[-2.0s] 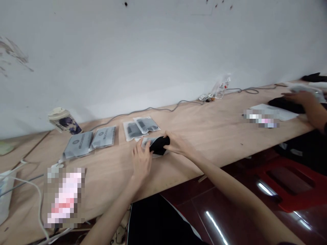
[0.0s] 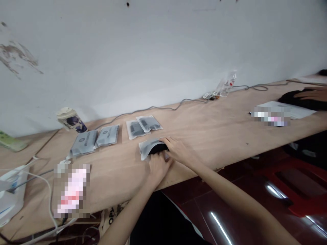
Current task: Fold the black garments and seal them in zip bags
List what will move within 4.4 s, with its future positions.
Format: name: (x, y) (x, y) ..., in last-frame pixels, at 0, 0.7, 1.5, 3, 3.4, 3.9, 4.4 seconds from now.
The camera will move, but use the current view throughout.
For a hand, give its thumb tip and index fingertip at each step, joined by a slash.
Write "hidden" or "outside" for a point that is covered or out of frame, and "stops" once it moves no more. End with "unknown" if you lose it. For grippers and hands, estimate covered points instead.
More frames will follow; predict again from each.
black garment: (158, 148) (159, 149) (156, 144) (151, 153) (150, 152) (150, 156) (158, 159)
frosted zip bag: (152, 148) (154, 148) (155, 144) (151, 151) (150, 152) (150, 156) (159, 159)
left hand: (171, 158)/(163, 153) (168, 160)/(164, 155) (148, 151)/(145, 140) (142, 155)/(139, 151) (137, 156)/(134, 153) (138, 154)/(134, 155) (150, 156)/(147, 158)
right hand: (169, 148)/(159, 142) (172, 150)/(164, 142) (162, 143)/(159, 137) (162, 156)/(154, 148) (157, 169)/(151, 158) (136, 146)/(138, 137) (147, 138)/(155, 138)

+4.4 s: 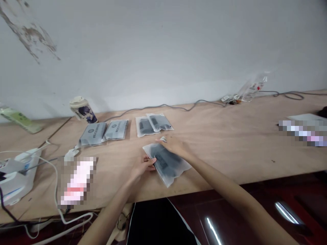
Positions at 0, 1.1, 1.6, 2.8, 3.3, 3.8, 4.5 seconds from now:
left hand: (159, 158)/(155, 159) (162, 160)/(161, 160) (148, 144)/(147, 149) (159, 159)/(157, 158) (162, 160)/(161, 157) (156, 157)/(155, 160) (160, 155)/(154, 162)
right hand: (157, 138)/(164, 139) (146, 143)/(154, 147) (149, 144)/(148, 147) (150, 141)/(152, 145) (152, 137)/(151, 141) (149, 142)/(150, 144) (146, 142)/(149, 145)

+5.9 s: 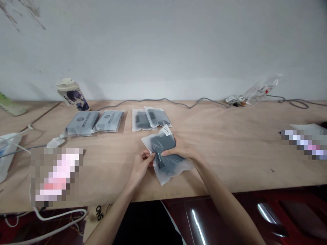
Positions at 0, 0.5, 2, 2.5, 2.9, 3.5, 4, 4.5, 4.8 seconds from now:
black garment: (165, 154) (166, 156) (167, 163) (173, 166) (159, 177) (155, 175) (155, 175) (154, 178) (154, 180)
frosted zip bag: (165, 156) (166, 158) (167, 162) (172, 168) (159, 177) (155, 175) (155, 175) (154, 178) (154, 180)
left hand: (158, 154)/(153, 156) (158, 155)/(153, 159) (156, 154)/(149, 155) (155, 156)/(158, 151) (150, 158)/(153, 162) (147, 155)/(150, 156) (149, 153)/(151, 157) (147, 156)/(149, 160) (146, 157)/(146, 165)
right hand: (162, 154)/(163, 141) (165, 156)/(165, 141) (142, 141)/(150, 145) unknown

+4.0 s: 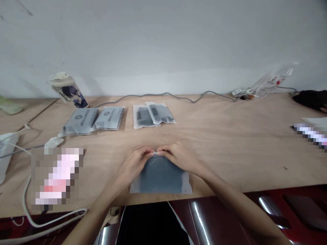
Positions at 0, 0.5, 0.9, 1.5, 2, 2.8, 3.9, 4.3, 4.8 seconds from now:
black garment: (160, 176) (159, 179) (159, 182) (162, 185) (162, 186) (162, 186) (160, 184) (157, 183) (149, 180)
frosted zip bag: (160, 176) (159, 179) (160, 182) (162, 185) (163, 186) (163, 186) (161, 185) (157, 184) (149, 181)
left hand: (154, 153)/(155, 156) (151, 156)/(153, 160) (150, 157)/(151, 165) (151, 159)/(151, 167) (151, 158)/(148, 169) (151, 161)/(153, 168) (146, 160)/(148, 163) (142, 161)/(143, 163) (132, 161)/(133, 163)
right hand: (158, 151)/(155, 157) (157, 154)/(154, 160) (158, 156)/(154, 163) (153, 163)/(152, 165) (153, 163)/(151, 163) (155, 160)/(153, 166) (147, 157)/(148, 162) (155, 160)/(155, 163) (172, 153)/(172, 157)

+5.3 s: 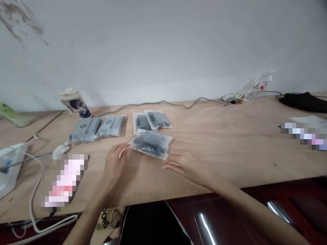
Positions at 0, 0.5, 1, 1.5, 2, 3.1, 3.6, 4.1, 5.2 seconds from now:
black garment: (151, 144) (150, 147) (137, 163) (118, 149) (129, 126) stops
frosted zip bag: (151, 144) (150, 147) (137, 163) (118, 149) (128, 126) stops
frosted zip bag: (142, 122) (142, 122) (142, 122) (142, 123) (154, 127) (160, 148) (164, 162) (163, 164) (172, 157)
black garment: (142, 122) (142, 122) (142, 122) (142, 123) (154, 127) (160, 150) (164, 165) (164, 168) (130, 176)
zip bag with black garment inside: (158, 119) (158, 119) (158, 119) (158, 119) (164, 117) (168, 120) stops
left hand: (128, 149)/(131, 146) (149, 153)/(147, 140) (136, 155)/(123, 151) (114, 150)/(97, 143) (126, 122)/(115, 116) (157, 160)/(153, 169) (147, 143)/(145, 142) (146, 149)/(146, 148) (127, 162)/(128, 164)
right hand: (165, 162)/(164, 163) (149, 147)/(146, 138) (143, 158)/(141, 148) (132, 136)/(134, 125) (144, 142)/(147, 128) (155, 167)/(157, 169) (155, 193)/(157, 195) (158, 192)/(156, 193) (187, 176)/(184, 173)

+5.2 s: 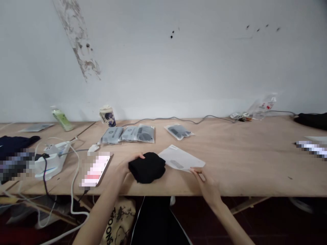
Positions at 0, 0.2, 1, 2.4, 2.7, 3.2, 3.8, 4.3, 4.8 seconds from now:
frosted zip bag: (181, 159) (189, 157) (202, 157) stops
black garment: (147, 167) (147, 153) (157, 165) (151, 159) (154, 159) (150, 168) (150, 176) (150, 169) (149, 168)
left hand: (145, 157)/(145, 159) (141, 149)/(143, 151) (142, 152)/(145, 154) (120, 153)/(119, 150) (133, 149)/(134, 146) (112, 181)/(113, 181) (150, 167)/(152, 160) (152, 161)/(153, 152) (153, 158)/(154, 150)
right hand: (194, 173)/(192, 172) (194, 172)/(193, 173) (167, 174)/(167, 167) (174, 161)/(176, 156) (175, 153)/(175, 155) (181, 187)/(181, 188) (163, 162)/(165, 153) (158, 161)/(161, 147) (166, 179)/(170, 163)

